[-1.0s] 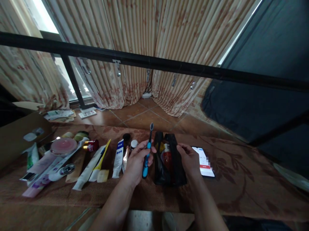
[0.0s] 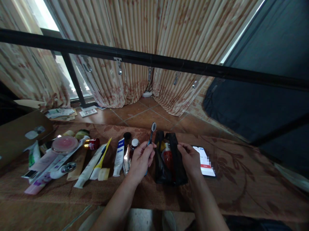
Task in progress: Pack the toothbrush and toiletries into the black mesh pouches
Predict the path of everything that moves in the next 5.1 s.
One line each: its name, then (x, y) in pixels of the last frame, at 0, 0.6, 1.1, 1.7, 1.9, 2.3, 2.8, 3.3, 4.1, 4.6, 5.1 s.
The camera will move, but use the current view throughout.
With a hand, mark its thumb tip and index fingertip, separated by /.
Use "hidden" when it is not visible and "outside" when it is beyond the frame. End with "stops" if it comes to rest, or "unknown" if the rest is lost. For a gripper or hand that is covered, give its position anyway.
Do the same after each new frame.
blue and black toothbrush: (150, 148) (148, 148) (149, 148) (149, 149) (149, 149) (148, 150) (149, 150) (149, 152) (150, 154) stops
left hand: (153, 145)/(156, 148) (150, 149)/(153, 152) (150, 151)/(153, 152) (151, 151)/(154, 154) (150, 152)/(153, 154) (149, 154)/(152, 155) (150, 154)/(153, 155) (151, 154)/(155, 153) (155, 146)/(158, 149) (154, 148)/(155, 149) (155, 154)/(157, 151)

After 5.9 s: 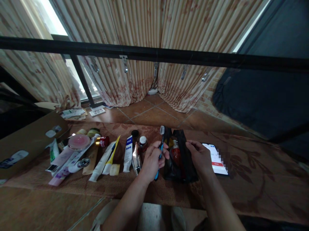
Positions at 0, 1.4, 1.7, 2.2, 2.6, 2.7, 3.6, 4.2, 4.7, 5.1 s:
blue and black toothbrush: (160, 153) (160, 154) (160, 154) (160, 154) (160, 154) (160, 155) (159, 155) (159, 155) (159, 156) (163, 147)
left hand: (163, 152)/(167, 149) (163, 144)/(166, 149) (163, 144)/(166, 149) (163, 148)/(166, 149) (163, 149)/(166, 149) (163, 150)/(166, 149) (163, 149)/(165, 149) (163, 149)/(165, 149) (166, 147)/(166, 148) (169, 149)/(164, 146)

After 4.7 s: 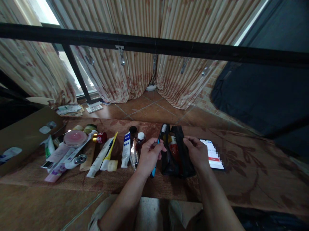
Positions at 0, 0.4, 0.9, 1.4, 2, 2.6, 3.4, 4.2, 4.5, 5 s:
blue and black toothbrush: (157, 151) (161, 143) (158, 144) (156, 144) (153, 144) (152, 143) (151, 144) (154, 145) stops
left hand: (164, 143)/(164, 144) (167, 145)/(162, 142) (164, 145)/(157, 141) unknown

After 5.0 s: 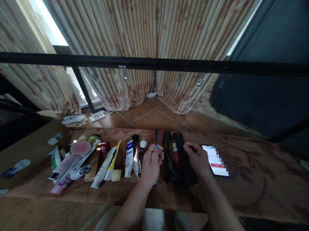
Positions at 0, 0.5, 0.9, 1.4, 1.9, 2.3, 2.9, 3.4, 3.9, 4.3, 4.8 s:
left hand: (158, 148)/(163, 151) (158, 149)/(162, 149) (159, 149)/(163, 150) (163, 148)/(166, 151) (166, 148)/(167, 155) (166, 149)/(168, 149) (164, 150)/(165, 145) (164, 150)/(166, 148) (161, 147)/(164, 152) (164, 149)/(163, 150) (164, 151)/(161, 149)

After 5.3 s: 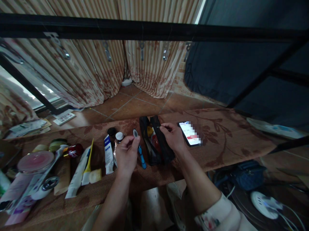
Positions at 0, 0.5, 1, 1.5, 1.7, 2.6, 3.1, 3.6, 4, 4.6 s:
blue and black toothbrush: (140, 150) (142, 152) (141, 152) (136, 160) stops
left hand: (140, 138)/(139, 141) (140, 138)/(140, 145) (140, 137)/(141, 139) (140, 136)/(140, 134) (138, 135)/(141, 133) (132, 133)/(143, 139) (134, 134)/(144, 142) (133, 134)/(142, 139) (131, 133)/(143, 138) (129, 133)/(145, 141)

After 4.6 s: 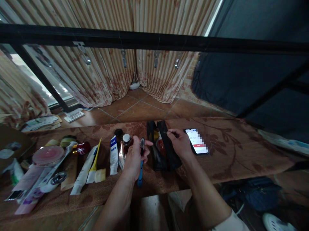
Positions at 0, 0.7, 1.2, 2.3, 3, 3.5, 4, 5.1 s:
left hand: (137, 135)/(151, 145) (143, 136)/(151, 140) (141, 136)/(148, 146) (145, 142)/(143, 135) (146, 143)/(141, 132) (146, 143)/(143, 133) (146, 142)/(145, 137) (147, 143)/(146, 140)

